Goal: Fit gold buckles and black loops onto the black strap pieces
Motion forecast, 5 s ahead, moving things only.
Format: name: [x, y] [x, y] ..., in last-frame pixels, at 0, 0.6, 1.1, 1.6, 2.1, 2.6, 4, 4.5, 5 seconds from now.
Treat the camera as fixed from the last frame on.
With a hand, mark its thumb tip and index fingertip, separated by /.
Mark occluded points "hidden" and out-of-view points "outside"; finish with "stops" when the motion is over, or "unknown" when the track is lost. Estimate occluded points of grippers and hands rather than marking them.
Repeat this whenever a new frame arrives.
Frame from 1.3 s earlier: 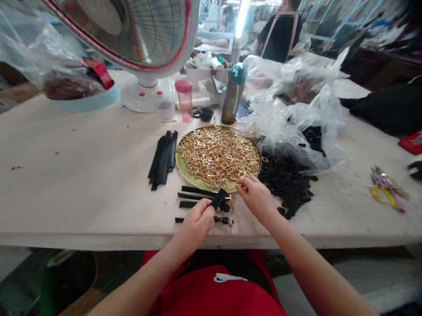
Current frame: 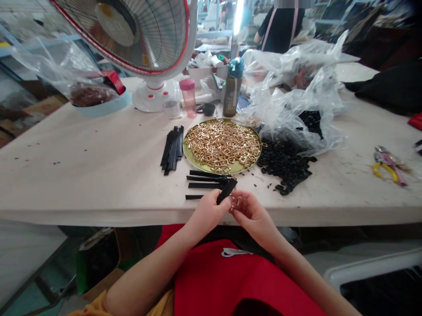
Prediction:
black strap piece: [226, 191] [230, 197] [230, 205] [237, 211] [241, 208] [240, 205] [247, 192] [249, 195] [243, 192]
gold buckle: [234, 202] [239, 191] [234, 199] [234, 216] [235, 210] [233, 208] hidden hidden hidden
left hand: [230, 198]/[231, 201] [228, 200]/[232, 206] [229, 210]/[230, 216] [234, 217]/[231, 226] [238, 215]/[236, 224] [240, 210]/[233, 213] [249, 193]/[246, 198] [250, 198]/[249, 202] [244, 195]/[241, 201]
right hand: [231, 209]/[233, 195] [242, 192]/[241, 187] [236, 198]/[234, 195] [238, 210]/[240, 216] [240, 207]/[241, 215] [236, 208]/[237, 210] [297, 168]/[297, 167] [292, 169]/[290, 170] [261, 190]/[258, 183]

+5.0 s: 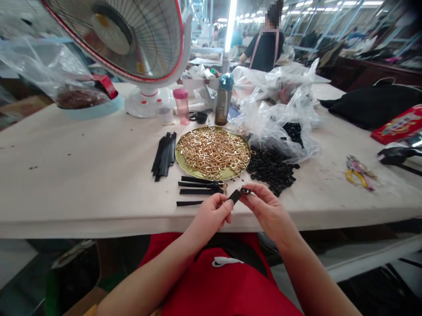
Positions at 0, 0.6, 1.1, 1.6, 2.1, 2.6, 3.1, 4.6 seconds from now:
black strap piece: [233, 197] [227, 198] [222, 196] [225, 202] [230, 205] [229, 209] [227, 197] [227, 243]
small black loop: [245, 191] [233, 192] [231, 192] [232, 198] [237, 202] [234, 207] [232, 196] hidden
left hand: [234, 200]/[231, 206] [227, 202]/[224, 208] [221, 199]/[222, 204] [224, 205]/[226, 209] [229, 207]/[230, 213] [230, 212]/[230, 219] [229, 199]/[230, 201] [224, 242]/[224, 239]
right hand: [249, 195]/[246, 188] [236, 195]/[237, 185] [234, 193]/[233, 190] [235, 197]/[234, 199] [242, 200]/[235, 200] [240, 205]/[236, 206] [235, 192]/[234, 200] [227, 225]/[228, 220]

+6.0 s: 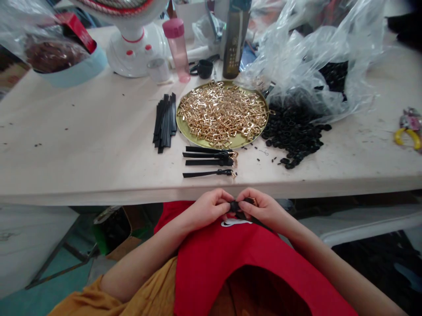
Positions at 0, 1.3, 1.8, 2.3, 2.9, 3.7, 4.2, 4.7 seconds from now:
black strap piece: [237, 209] [234, 218] [238, 221] [236, 225] hidden hidden hidden hidden
bunch of black straps with gold buckles: [210, 161] [210, 161] [210, 161] [210, 161] [217, 163] [193, 158] [90, 119] [89, 128]
left hand: [232, 207]/[234, 204] [233, 217]/[227, 229] [235, 221]/[230, 234] [243, 235]/[239, 239] [218, 178]/[216, 152] [171, 155]/[168, 154] [85, 111]/[73, 115] [158, 132]/[152, 133]
right hand: [239, 204]/[239, 203] [238, 217]/[234, 215] [240, 219]/[235, 214] [241, 221]/[236, 214] [233, 161]/[236, 155] [216, 154]/[220, 140] [213, 150]/[216, 143] [217, 150]/[219, 145]

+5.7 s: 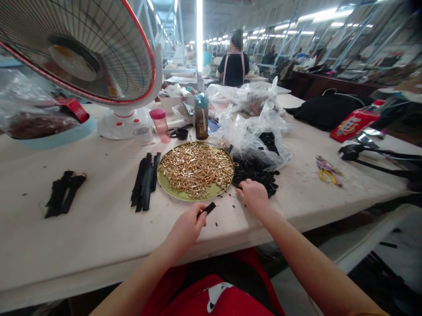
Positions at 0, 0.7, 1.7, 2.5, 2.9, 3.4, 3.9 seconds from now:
black strap piece: [206, 210] [211, 201] [203, 232] [182, 194] [190, 200] [195, 217] [199, 238]
small black loop: hidden [228, 189] [214, 220] hidden hidden hidden hidden
gold buckle: hidden hidden hidden [199, 177] [197, 202] [204, 220] [208, 227]
left hand: [205, 213]/[207, 213] [210, 202]/[212, 206] [202, 239]/[208, 231] [182, 196]/[184, 202] [195, 203]/[194, 207] [199, 223]/[200, 225] [202, 242]/[203, 250]
right hand: [239, 189]/[242, 190] [228, 189]/[232, 192] [210, 224]/[212, 221] [200, 177]/[201, 180] [197, 205]/[198, 207] [208, 219]/[207, 218] [209, 231]/[209, 225]

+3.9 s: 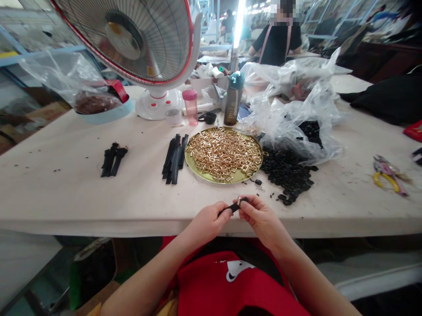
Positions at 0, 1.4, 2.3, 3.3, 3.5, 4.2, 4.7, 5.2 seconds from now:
black strap piece: [229, 209] [240, 214] [245, 208] [238, 186] [239, 196] [243, 210] [240, 205] [243, 213]
gold buckle: [239, 201] [233, 219] [238, 209] hidden hidden hidden hidden hidden
small black loop: hidden hidden hidden [248, 179] [245, 193] [247, 209] [243, 203] [247, 212]
left hand: [233, 212]/[232, 220] [234, 219]/[229, 232] [243, 212]/[234, 219] [238, 188]/[243, 196] [239, 198]/[242, 207] [243, 214]/[244, 224] [239, 207]/[243, 215] [244, 219]/[246, 220]
right hand: [241, 203]/[240, 200] [236, 222]/[237, 221] [243, 210]/[244, 215] [250, 183]/[251, 182] [248, 192]/[246, 197] [247, 203]/[245, 204] [245, 201]/[244, 204] [248, 212]/[249, 217]

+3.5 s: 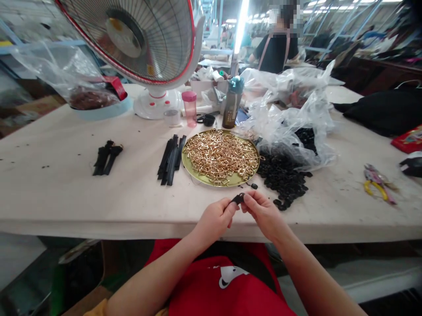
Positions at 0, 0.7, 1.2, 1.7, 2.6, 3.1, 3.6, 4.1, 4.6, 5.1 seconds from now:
black strap piece: [235, 201] [239, 216] [236, 212] [239, 218] [239, 227] [231, 219] [237, 234] [242, 286] outside [250, 261]
gold buckle: hidden hidden hidden hidden [239, 223] [245, 208] [250, 228] hidden hidden hidden
small black loop: [241, 197] [243, 214] [240, 210] [243, 218] [238, 218] [235, 218] [239, 233] [242, 269] [263, 296] [248, 252]
left hand: [236, 203]/[238, 212] [239, 220]/[239, 229] [235, 212]/[238, 221] [239, 225]/[241, 225] [236, 225]/[233, 226] [231, 221]/[234, 214] [236, 240]/[238, 233] [246, 309]/[245, 282] outside/[273, 314] [258, 269]/[250, 277]
right hand: [245, 197]/[243, 201] [244, 208]/[241, 209] [242, 206]/[240, 209] [244, 218]/[245, 222] [242, 221]/[236, 224] [238, 208]/[245, 212] [243, 225]/[243, 228] [252, 281]/[251, 279] outside [263, 254]/[258, 252]

